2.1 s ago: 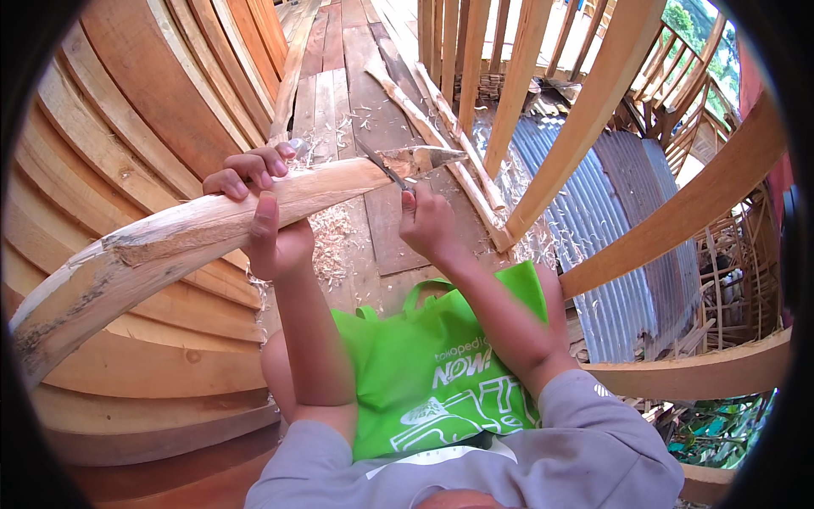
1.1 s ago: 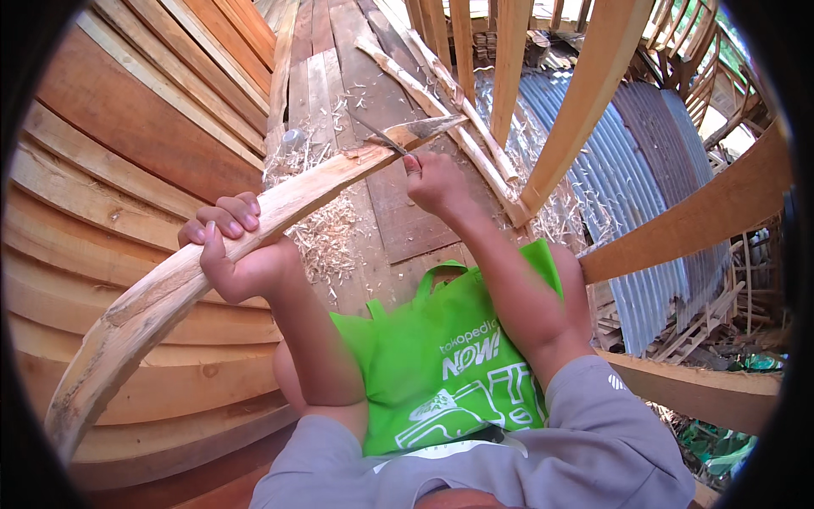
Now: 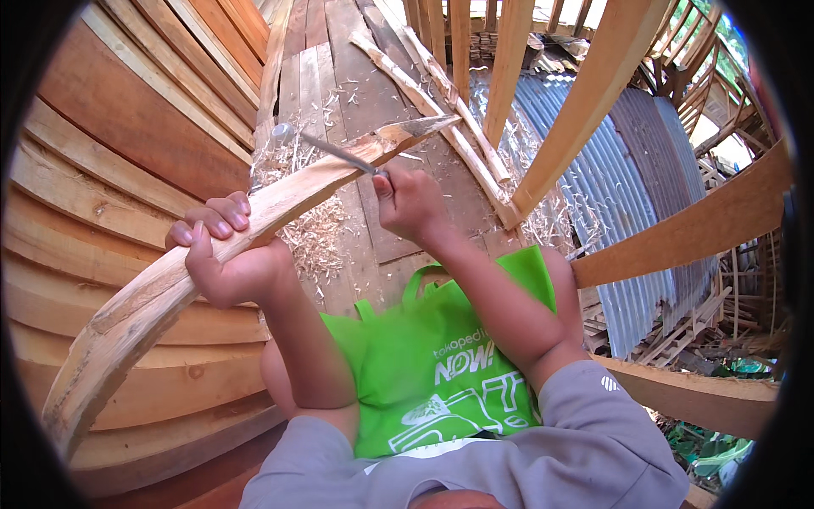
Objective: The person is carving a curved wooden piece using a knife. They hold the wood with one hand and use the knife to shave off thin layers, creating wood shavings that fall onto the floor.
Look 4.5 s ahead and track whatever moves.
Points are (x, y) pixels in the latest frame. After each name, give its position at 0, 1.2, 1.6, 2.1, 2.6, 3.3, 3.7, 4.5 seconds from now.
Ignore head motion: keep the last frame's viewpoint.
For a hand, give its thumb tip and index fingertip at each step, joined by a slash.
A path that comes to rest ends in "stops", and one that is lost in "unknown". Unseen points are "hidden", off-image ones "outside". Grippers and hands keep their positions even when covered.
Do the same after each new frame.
dark-handled knife: (361, 165) (364, 158) (387, 146) (371, 161) (390, 146) (425, 129) (406, 141) (398, 141)
right hand: (383, 171)/(391, 182) (389, 168)/(398, 179) (387, 171)/(397, 183) (379, 183)/(392, 192) (389, 165)/(400, 173) (433, 143)/(438, 151) (417, 148)/(405, 159) (399, 147)/(405, 166)

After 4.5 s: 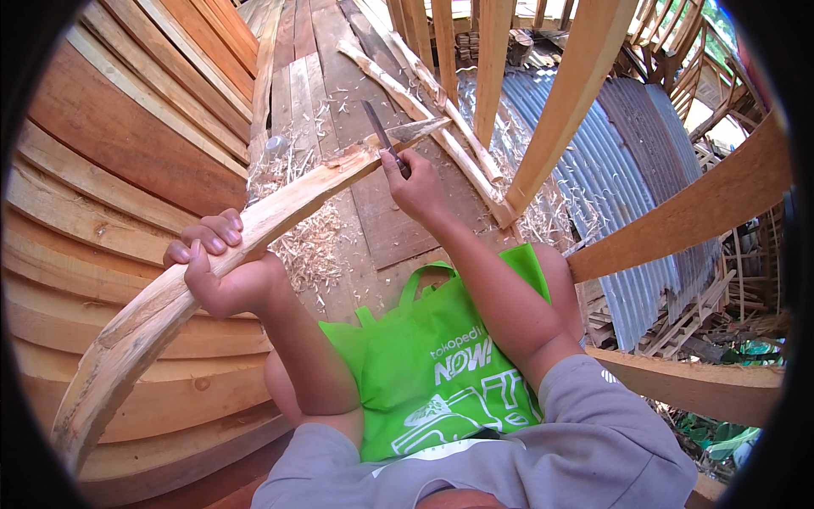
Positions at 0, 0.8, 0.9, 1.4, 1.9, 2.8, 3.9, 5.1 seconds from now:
long carved wooden stick with pointed tip: (229, 247) (230, 244) (232, 242) (231, 242) (233, 243) (230, 244) (226, 247) (199, 268)
dark-handled knife: (388, 148) (383, 143) (384, 142) (406, 148) (468, 160) (459, 129) (382, 153) (341, 174)
left hand: (196, 244)/(189, 252) (195, 242)/(188, 252) (196, 244)/(189, 251) (195, 245)/(188, 252) (196, 245)/(189, 252) (196, 246)/(187, 251) (209, 258)/(193, 255) (214, 236)/(199, 244)
right hand: (389, 154)/(397, 172) (385, 150)/(395, 171) (386, 147)/(394, 174) (409, 135)/(413, 161) (486, 137)/(471, 154) (449, 137)/(449, 136) (389, 167)/(393, 181) (354, 193)/(368, 203)

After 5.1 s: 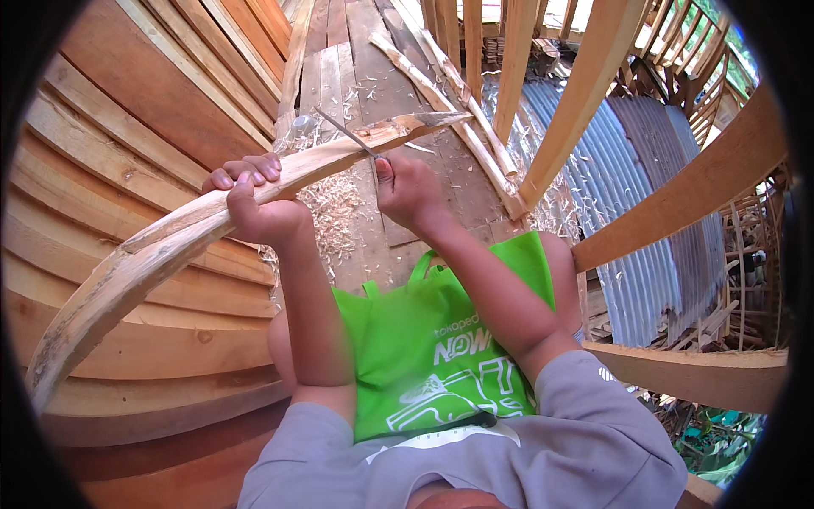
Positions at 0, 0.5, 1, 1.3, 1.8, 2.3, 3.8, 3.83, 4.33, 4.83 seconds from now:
long carved wooden stick with pointed tip: (226, 206) (213, 218) (212, 221) (217, 216) (220, 212) stops
dark-handled knife: (366, 148) (368, 147) (346, 157) (348, 161) (370, 146) (394, 136) (376, 159) (376, 162) (398, 146) (387, 171)
right hand: (377, 166)/(389, 177) (371, 164)/(382, 180) (378, 161)/(387, 176) (376, 163)/(387, 178) (382, 157)/(396, 174) (393, 155)/(403, 171) (397, 157)/(405, 169) (397, 158)/(404, 170) (407, 153)/(411, 164) (390, 171)/(397, 176)

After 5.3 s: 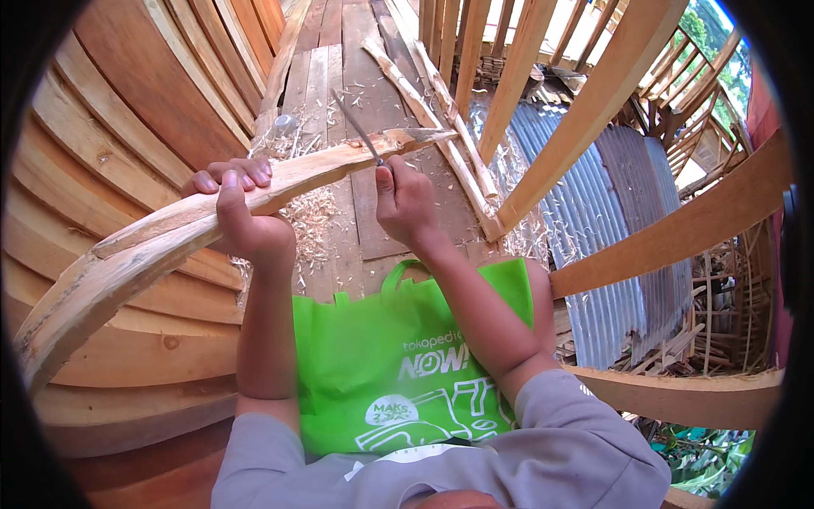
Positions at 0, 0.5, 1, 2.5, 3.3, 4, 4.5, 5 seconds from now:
long carved wooden stick with pointed tip: (209, 216) (210, 218) (211, 214) (219, 210) (215, 207) (213, 220) (225, 214) (217, 220)
dark-handled knife: (374, 153) (383, 153) (443, 164) (417, 138) (395, 131) (384, 120) (380, 122) (414, 146)
left hand: (235, 174)/(218, 184) (233, 175)/(218, 185) (237, 172)/(219, 179) (236, 169)/(220, 183) (246, 179)/(219, 178) (245, 181)/(216, 175) (239, 186)/(209, 180) (245, 188)/(218, 185)
right hand: (388, 171)/(388, 180) (382, 174)/(387, 179) (442, 165)/(446, 182) (411, 149)/(408, 163) (395, 140)/(403, 141) (376, 136)/(395, 150) (371, 141)/(381, 152) (388, 135)/(392, 147)

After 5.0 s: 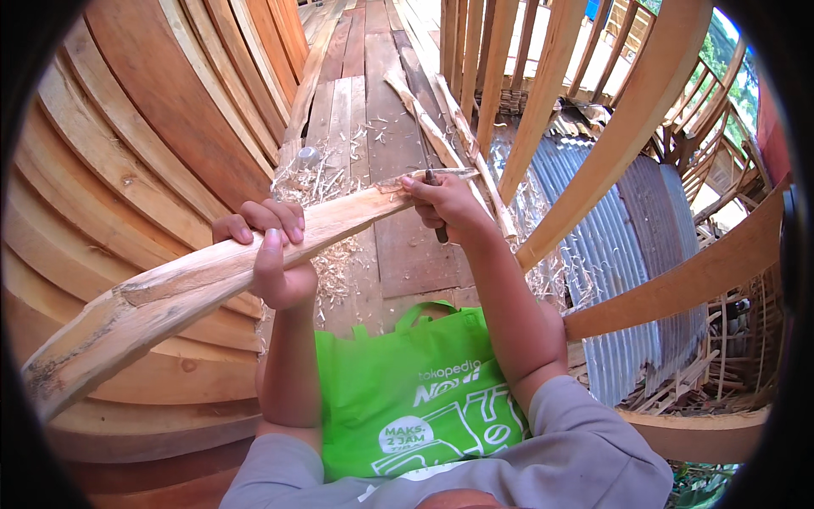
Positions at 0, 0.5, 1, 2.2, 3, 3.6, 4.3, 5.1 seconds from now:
long carved wooden stick with pointed tip: (242, 261) (229, 253) (218, 250) (172, 227) (218, 263) (244, 256) (269, 249) (271, 249)
dark-handled knife: (432, 191) (491, 180) (506, 168) (465, 178) (474, 155) (412, 198) (390, 219) (377, 222)
left hand: (272, 236)/(245, 233) (275, 225)/(250, 223) (268, 216)/(243, 214) (272, 185)/(259, 191) (280, 227)/(251, 228) (279, 246)/(244, 236) (271, 244)/(242, 241) (268, 240)/(242, 242)
right hand: (408, 180)/(412, 192) (462, 172)/(469, 184) (486, 172)/(482, 180) (450, 199)/(453, 210) (456, 147)/(449, 150) (423, 208)/(434, 236) (422, 210)/(426, 244) (421, 207)/(422, 238)

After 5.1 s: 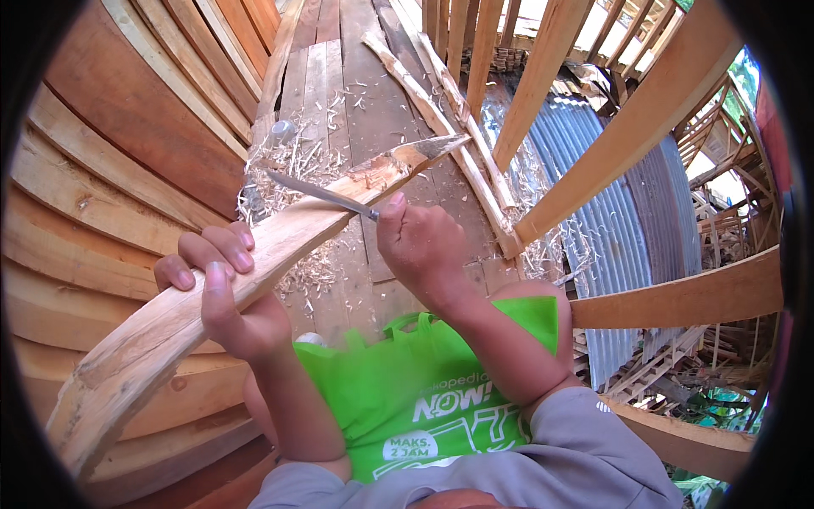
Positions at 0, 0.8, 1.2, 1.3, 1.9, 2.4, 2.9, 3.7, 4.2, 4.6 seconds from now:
dark-handled knife: (360, 209) (356, 203) (357, 206) (394, 186) (358, 207) (372, 196) (391, 182) (397, 184) stops
left hand: (221, 270)/(193, 277) (216, 264)/(187, 268) (218, 263)/(189, 266) (220, 261)/(190, 263) (217, 265)/(189, 267) (221, 267)/(190, 268) (222, 264)/(190, 266) (219, 261)/(190, 262) stops
right hand: (411, 189)/(414, 222) (401, 192)/(403, 224) (403, 191)/(403, 223) (419, 183)/(414, 213) (404, 192)/(407, 225) (405, 188)/(407, 221) (412, 182)/(410, 210) (413, 178)/(414, 211) (425, 181)/(422, 208) (426, 181)/(422, 209)

